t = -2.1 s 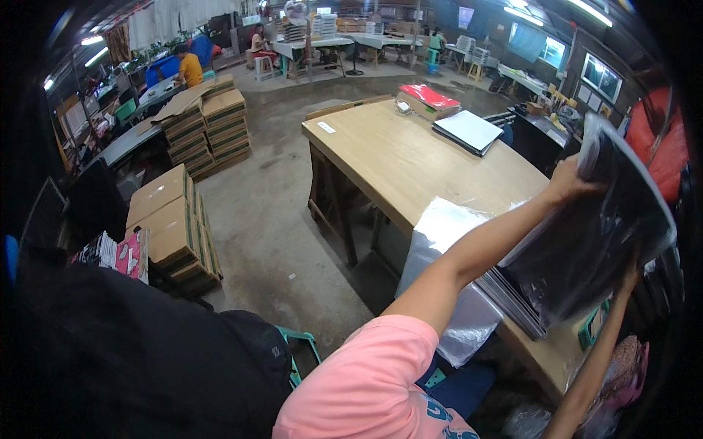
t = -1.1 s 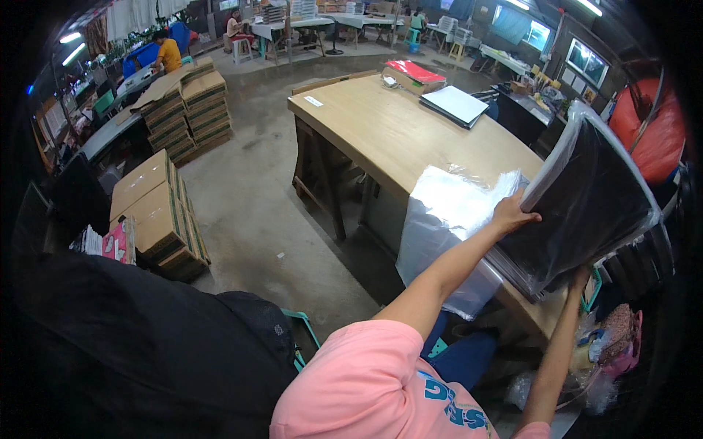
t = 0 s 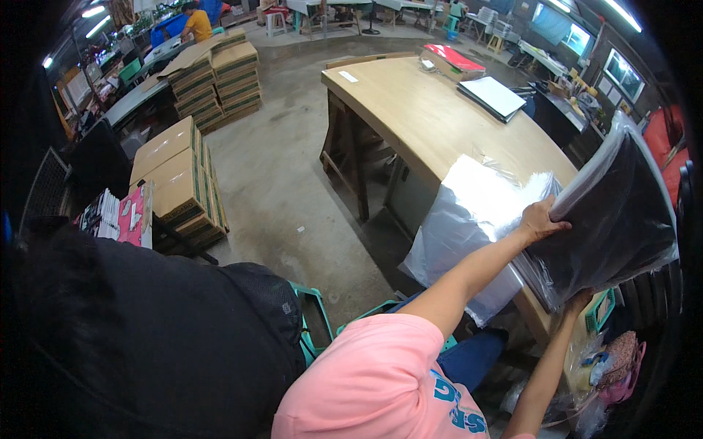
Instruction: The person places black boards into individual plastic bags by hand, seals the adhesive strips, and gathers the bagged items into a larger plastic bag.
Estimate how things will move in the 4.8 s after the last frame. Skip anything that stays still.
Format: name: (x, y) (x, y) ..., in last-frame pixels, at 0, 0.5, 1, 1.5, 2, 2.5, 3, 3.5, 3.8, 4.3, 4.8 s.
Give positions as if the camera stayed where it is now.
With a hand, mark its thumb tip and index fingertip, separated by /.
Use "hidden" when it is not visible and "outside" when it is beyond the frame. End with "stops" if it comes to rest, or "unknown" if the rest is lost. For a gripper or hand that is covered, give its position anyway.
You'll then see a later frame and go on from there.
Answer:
stack of bagged black boards: (606, 219) (597, 187) (572, 213) (558, 193) (460, 138) (416, 119) stops
stack of bagged black boards: (536, 280) (536, 280) (536, 280) (536, 280) (536, 280) (536, 280) (536, 280) (552, 237) (564, 237) (567, 227) (557, 220)
left hand: (566, 225)/(548, 202) (587, 194)/(558, 178) (563, 210)/(537, 201) (540, 184)/(514, 179) (437, 118)/(418, 122) (406, 137)/(402, 129) (500, 251)/(518, 218) (503, 254)/(515, 223) (514, 207)/(491, 210) (520, 194)/(514, 221) (528, 202)/(512, 213)
right hand: (590, 281)/(582, 274) (613, 250)/(603, 254) (594, 259)/(591, 258) (576, 238)/(569, 250) (484, 170)/(481, 176) (426, 147)/(427, 152) (579, 264)/(583, 267) (559, 282)/(565, 278) (561, 275)/(556, 287) (571, 260)/(553, 275) (560, 256)/(549, 260)

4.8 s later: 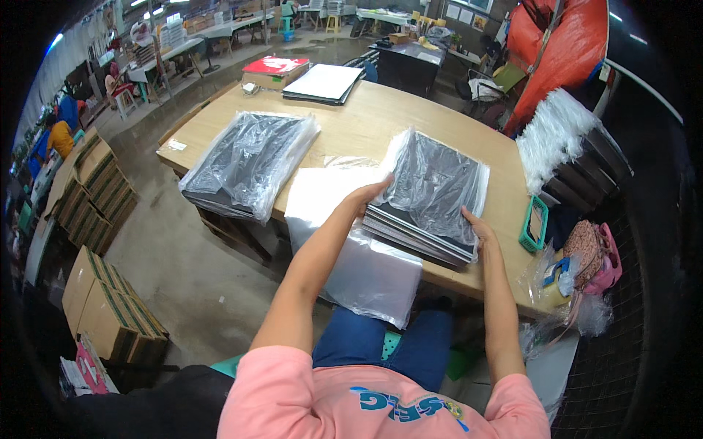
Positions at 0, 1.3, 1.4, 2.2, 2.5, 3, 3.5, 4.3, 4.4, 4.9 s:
stack of bagged black boards: (428, 195) (493, 161) (498, 154) (460, 129) (352, 86) (277, 87) (272, 130) (266, 133) stops
bunch of clear plastic bags: (351, 241) (351, 241) (351, 241) (351, 241) (351, 241) (366, 245) (356, 237) (355, 238) (354, 236) (360, 236)
left hand: (402, 180)/(395, 195) (432, 194)/(412, 171) (440, 202)/(420, 178) (343, 178)/(299, 151) (308, 228)/(263, 231) (338, 238)/(326, 234) (338, 241)/(331, 245) (320, 236)/(322, 246) (318, 232)/(320, 245) (321, 226)/(318, 225)
right hand: (472, 209)/(463, 216) (514, 203)/(521, 192) (516, 211)/(522, 205) (499, 192)/(487, 181) (412, 120)/(398, 115) (316, 92)/(308, 94) (303, 129)/(298, 131) (384, 177)/(390, 175) (394, 220)/(395, 207) (391, 212)/(395, 192)

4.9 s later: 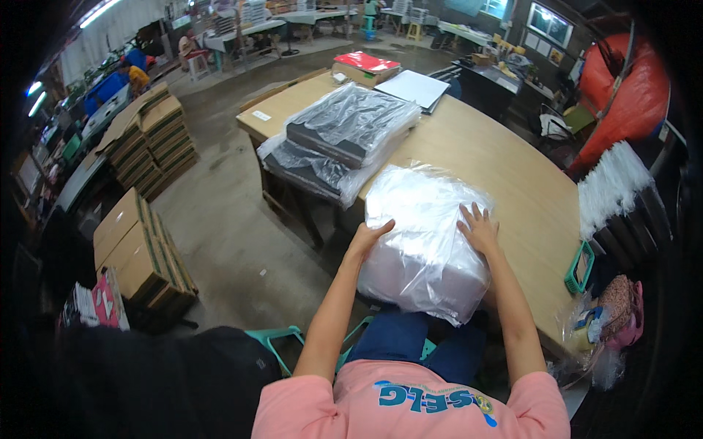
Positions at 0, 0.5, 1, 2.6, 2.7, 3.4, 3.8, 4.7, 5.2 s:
bunch of clear plastic bags: (426, 241) (433, 247) (426, 252) (465, 258) (458, 257) (454, 210) (450, 219) (506, 243) (485, 294)
left hand: (394, 224)/(388, 222) (405, 244)/(408, 238) (383, 248)/(393, 244) (431, 251)/(421, 242) (428, 249)/(419, 239) (425, 200)/(432, 195) (438, 211)/(440, 202) (479, 286)/(492, 270) (481, 279)/(497, 259)
right hand: (457, 225)/(463, 207) (474, 235)/(498, 230) (473, 245)/(471, 234) (429, 287)/(452, 253) (431, 288)/(450, 250) (557, 247)/(559, 233) (472, 253)/(474, 219) (523, 250)/(536, 237) (519, 266)/(521, 257)

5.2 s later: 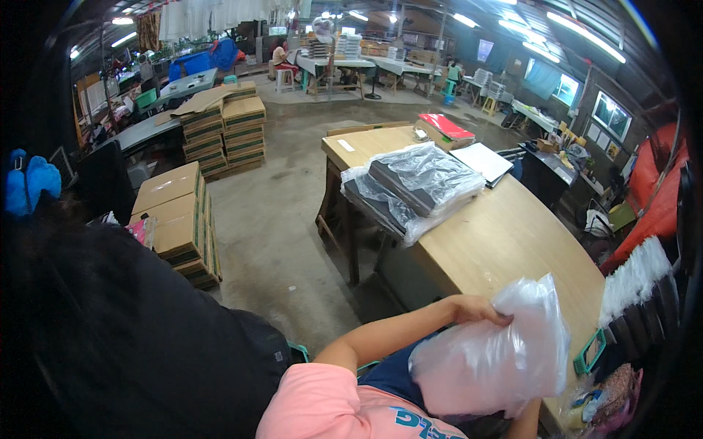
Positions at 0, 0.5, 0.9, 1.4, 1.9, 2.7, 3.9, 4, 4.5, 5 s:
bunch of clear plastic bags: (500, 353) (534, 283) (513, 300) (524, 304) (564, 277) (531, 299) (568, 277) (538, 307) (531, 308) (518, 312)
left hand: (506, 326)/(522, 314) (494, 300)/(508, 296) (493, 292)/(495, 273) (511, 292)/(500, 268) (553, 273)/(556, 267) (544, 272)/(543, 263) (548, 273)/(561, 260) (515, 294)/(526, 284) (516, 298)/(507, 299) (498, 270)/(488, 255)
right hand: (536, 337)/(539, 330) (541, 329)/(535, 320) (535, 323)/(539, 322) (496, 320)/(540, 305) (587, 318)/(595, 311) (571, 306)/(581, 300) (585, 302)/(583, 289) (564, 309)/(564, 299) (574, 334)/(583, 329) (484, 333)/(517, 302)

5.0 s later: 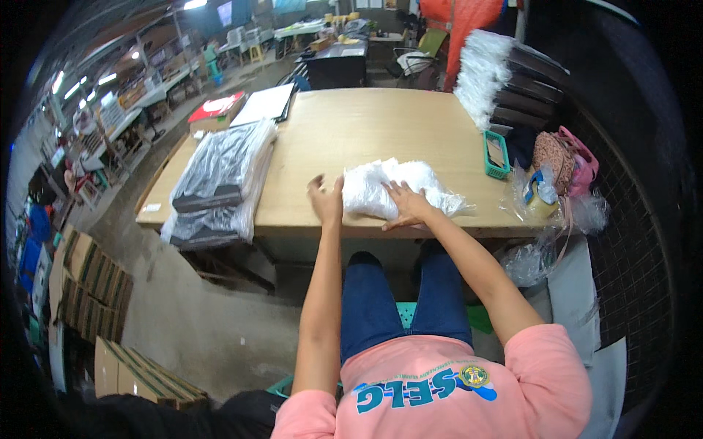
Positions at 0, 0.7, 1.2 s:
bunch of clear plastic bags: (393, 190) (397, 190) (395, 171)
left hand: (339, 179)/(320, 176) (376, 220)/(369, 189) (385, 184)/(381, 168)
right hand: (384, 232)/(385, 183) (382, 217)/(381, 187) (398, 188)/(399, 180)

